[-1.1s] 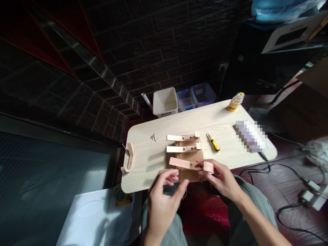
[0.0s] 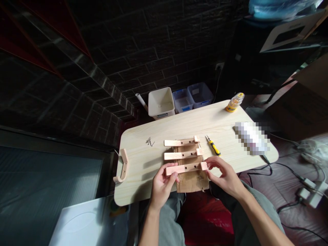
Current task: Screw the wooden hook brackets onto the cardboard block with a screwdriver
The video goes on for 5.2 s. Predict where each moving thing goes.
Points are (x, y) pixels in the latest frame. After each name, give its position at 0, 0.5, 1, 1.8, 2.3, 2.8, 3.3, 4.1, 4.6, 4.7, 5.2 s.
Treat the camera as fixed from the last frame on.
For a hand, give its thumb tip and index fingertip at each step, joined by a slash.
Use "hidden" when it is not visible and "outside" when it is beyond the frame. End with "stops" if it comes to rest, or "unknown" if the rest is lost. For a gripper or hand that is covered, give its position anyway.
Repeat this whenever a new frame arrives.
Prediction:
wooden hook bracket: (124, 166) (124, 166) (124, 166) (124, 166) (115, 187) (191, 209) (187, 190) stops
left hand: (177, 172)/(174, 165) (175, 172)/(172, 166) (172, 177)/(168, 167) (131, 178)/(120, 172) (134, 191)/(130, 185) (213, 232)/(199, 213) (176, 188)/(175, 185) (173, 189)/(172, 181) (167, 191)/(169, 184) (166, 192)/(169, 183) (154, 179)/(161, 163)
right hand: (208, 171)/(206, 164) (206, 172)/(205, 165) (206, 173)/(204, 164) (210, 176)/(210, 162) (215, 201)/(213, 194) (205, 221)/(201, 208) (207, 198)/(204, 186) (210, 194)/(210, 177) (213, 192)/(210, 180) (214, 191)/(211, 179) (209, 185)/(214, 157)

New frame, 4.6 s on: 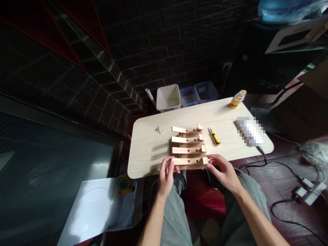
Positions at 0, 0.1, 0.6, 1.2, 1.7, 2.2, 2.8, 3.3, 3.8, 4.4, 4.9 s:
wooden hook bracket: (189, 150) (189, 150) (189, 150) (189, 150) (154, 155) (136, 150) (138, 152) stops
wooden hook bracket: (190, 161) (190, 161) (189, 161) (191, 161) (158, 168) (137, 156) (139, 155) stops
left hand: (172, 162)/(174, 158) (172, 162)/(174, 158) (163, 151)/(168, 142) (175, 152)/(176, 145) (143, 155)/(147, 150) (126, 150)/(127, 148) (124, 155)/(124, 154) (176, 142)/(171, 136) (186, 142)/(181, 137) stops
right hand: (209, 165)/(208, 158) (210, 165)/(208, 157) (206, 158)/(212, 139) (205, 160)/(208, 145) (163, 177)/(174, 154) (139, 153)/(147, 141) (149, 161)/(150, 147) (209, 144)/(209, 139) (200, 142)/(201, 135) (200, 142)/(199, 133) (200, 140)/(199, 132)

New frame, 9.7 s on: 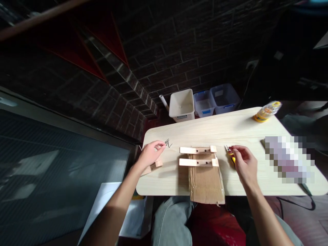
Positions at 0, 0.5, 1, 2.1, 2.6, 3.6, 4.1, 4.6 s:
wooden hook bracket: (197, 150) (197, 150) (197, 150) (197, 150) (197, 150) (208, 154) (213, 161) (213, 161)
brown cardboard block: (205, 177) (205, 177) (205, 177) (205, 177) (205, 177) (197, 173) (196, 169) (196, 167)
small metal screw: hidden hidden hidden (213, 197) (224, 206) (268, 190) (251, 174) (229, 175)
left hand: (165, 147)/(165, 146) (174, 145)/(172, 142) (176, 147)/(176, 145) (211, 200)/(209, 195) (222, 215)/(218, 202) (191, 205)/(199, 199) (186, 194)/(190, 182) (198, 187)/(195, 172)
right hand: (234, 148)/(232, 148) (240, 144)/(238, 144) (239, 144)/(236, 144) (225, 205)/(222, 194) (233, 213)/(230, 207) (276, 196)/(272, 190) (257, 177)/(256, 174) (234, 181)/(232, 179)

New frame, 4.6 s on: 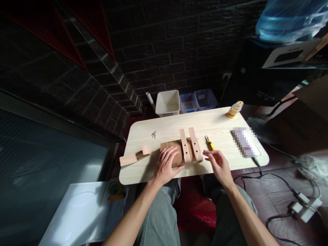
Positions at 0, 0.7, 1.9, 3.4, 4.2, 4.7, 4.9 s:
small metal screw: (206, 152) (205, 122) (200, 128) stops
left hand: (182, 166)/(180, 153) (186, 162)/(184, 147) (183, 159)/(186, 152) (184, 160)/(186, 151) (182, 159)/(185, 155) stops
right hand: (210, 155)/(209, 155) (208, 122)/(208, 124) (203, 126)/(204, 127) stops

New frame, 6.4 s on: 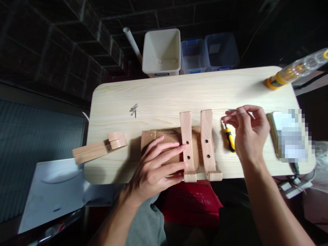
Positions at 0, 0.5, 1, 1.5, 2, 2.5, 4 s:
small metal screw: (231, 111) (231, 111) (231, 111) (235, 110) (197, 157) (183, 162) hidden
right hand: (238, 108)/(240, 111) (239, 107)/(240, 111) (239, 107)/(239, 111) (243, 109)/(244, 112) (207, 166)/(199, 160) (190, 164)/(185, 168) (185, 171)/(187, 175)

